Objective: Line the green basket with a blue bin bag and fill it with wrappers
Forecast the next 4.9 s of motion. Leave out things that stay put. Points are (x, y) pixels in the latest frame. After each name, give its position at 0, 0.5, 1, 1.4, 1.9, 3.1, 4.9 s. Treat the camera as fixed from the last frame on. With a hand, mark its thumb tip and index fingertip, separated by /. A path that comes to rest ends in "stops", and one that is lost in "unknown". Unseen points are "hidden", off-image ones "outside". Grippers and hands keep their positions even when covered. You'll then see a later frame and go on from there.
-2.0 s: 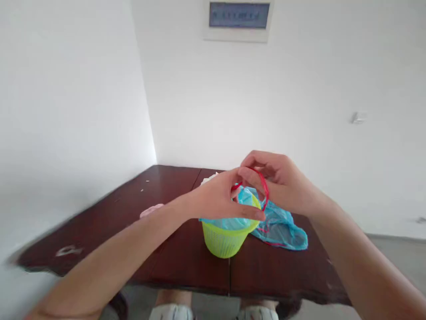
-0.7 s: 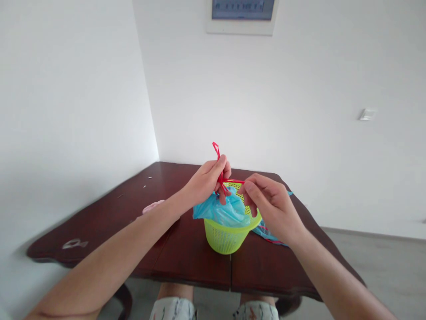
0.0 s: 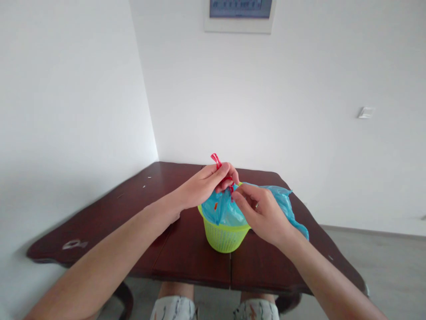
filled blue drawstring bin bag: (224, 211) (221, 209) (229, 221) (241, 212) (243, 212) (229, 211) (232, 172)
green plastic basket: (226, 230) (226, 230) (226, 230) (226, 230) (226, 230) (226, 230) (228, 215)
left hand: (235, 163)/(237, 185) (223, 169)/(237, 172) (230, 202)/(253, 181) (232, 223)/(246, 223) (226, 232)/(229, 237) (229, 205)/(230, 198) (199, 216)/(204, 220)
right hand: (233, 192)/(236, 203) (228, 193)/(233, 203) (232, 187)/(232, 199) (255, 168)/(251, 189) (264, 166)/(259, 188) (231, 206)/(230, 208) (283, 238)/(288, 230)

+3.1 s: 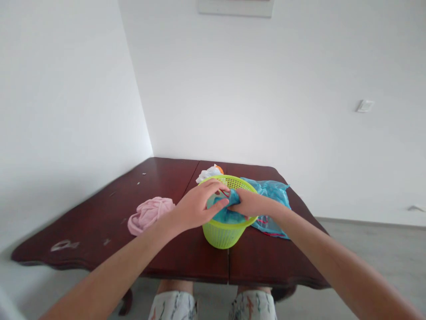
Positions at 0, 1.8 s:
filled blue drawstring bin bag: (228, 208) (230, 167)
left hand: (228, 202)/(229, 196) (196, 213)/(202, 217)
right hand: (230, 203)/(228, 205) (281, 232)/(286, 224)

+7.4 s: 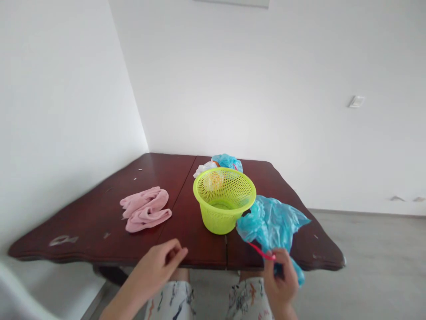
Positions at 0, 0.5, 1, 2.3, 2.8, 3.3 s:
fresh blue drawstring bin bag: (273, 227) (239, 283) (244, 286) (213, 278) (226, 222) (241, 159)
left hand: (184, 251)/(179, 262) (225, 272)/(228, 261) (200, 255)/(206, 272) (163, 234)/(166, 235) unknown
right hand: (262, 256)/(264, 264) (234, 287)/(226, 276) (253, 249)/(251, 249) (261, 250)/(268, 252) unknown

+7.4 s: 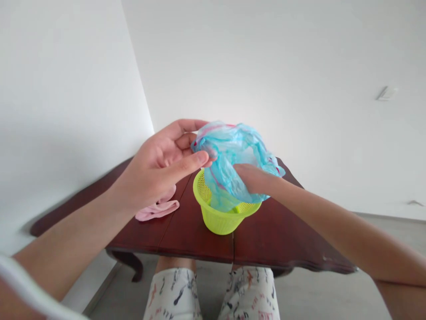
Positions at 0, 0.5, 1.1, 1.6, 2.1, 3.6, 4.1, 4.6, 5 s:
fresh blue drawstring bin bag: (234, 163) (215, 186) (227, 189) (227, 191) (227, 193) (230, 196) (232, 196) (235, 203) (233, 203)
left hand: (212, 155)/(211, 131) (191, 171)/(187, 152) (212, 173)/(212, 171) (201, 206)/(207, 183) (200, 211)/(199, 210) (231, 229)/(214, 223) (238, 232)/(219, 224) (238, 247)/(230, 213) (195, 181)/(193, 168)

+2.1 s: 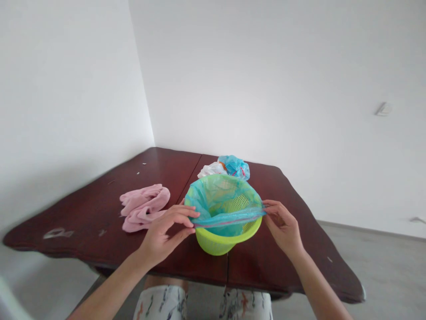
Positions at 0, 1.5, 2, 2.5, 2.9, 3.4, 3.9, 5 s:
fresh blue drawstring bin bag: (223, 205) (225, 209) (228, 209) (230, 218) stops
white and orange crumpled wrappers: (212, 170) (212, 170) (212, 170) (212, 170) (212, 170) (207, 162) (203, 155) (233, 221)
left hand: (191, 227)/(191, 226) (225, 248)/(207, 240) (233, 252)/(212, 241) (231, 276)/(224, 230) (189, 190)/(189, 176) unknown
right hand: (266, 213)/(263, 214) (229, 225)/(245, 237) unknown

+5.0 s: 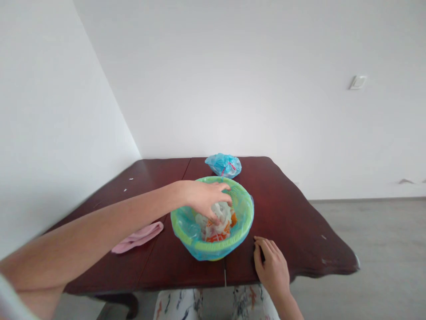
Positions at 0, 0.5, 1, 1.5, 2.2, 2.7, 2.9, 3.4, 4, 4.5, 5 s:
fresh blue drawstring bin bag: (212, 222) (212, 222) (215, 218) (217, 210) (222, 220) (223, 215) (224, 218) (217, 217) (220, 207) (220, 205) (221, 198)
white and orange crumpled wrappers: (216, 221) (216, 220) (216, 220) (216, 220) (216, 220) (216, 220) (216, 220) (216, 220) (220, 221) (220, 220) (222, 213)
left hand: (220, 219)/(230, 203) (173, 251)/(172, 244) (195, 256)/(200, 256) (199, 240)/(192, 242) (201, 227)/(197, 237) (187, 200)/(188, 219) (194, 218)/(197, 230) (204, 237)/(193, 225) (176, 184)/(175, 190) (182, 167)/(182, 169) (176, 185)/(178, 180)
right hand: (257, 246)/(253, 244) (246, 251)/(251, 236) (227, 248)/(226, 246) (248, 237)/(244, 241) (250, 236)/(258, 251) (240, 233)/(241, 242) (236, 246)/(238, 256) (247, 220)/(251, 230) (259, 179)/(256, 186) (251, 166)/(256, 169) unknown

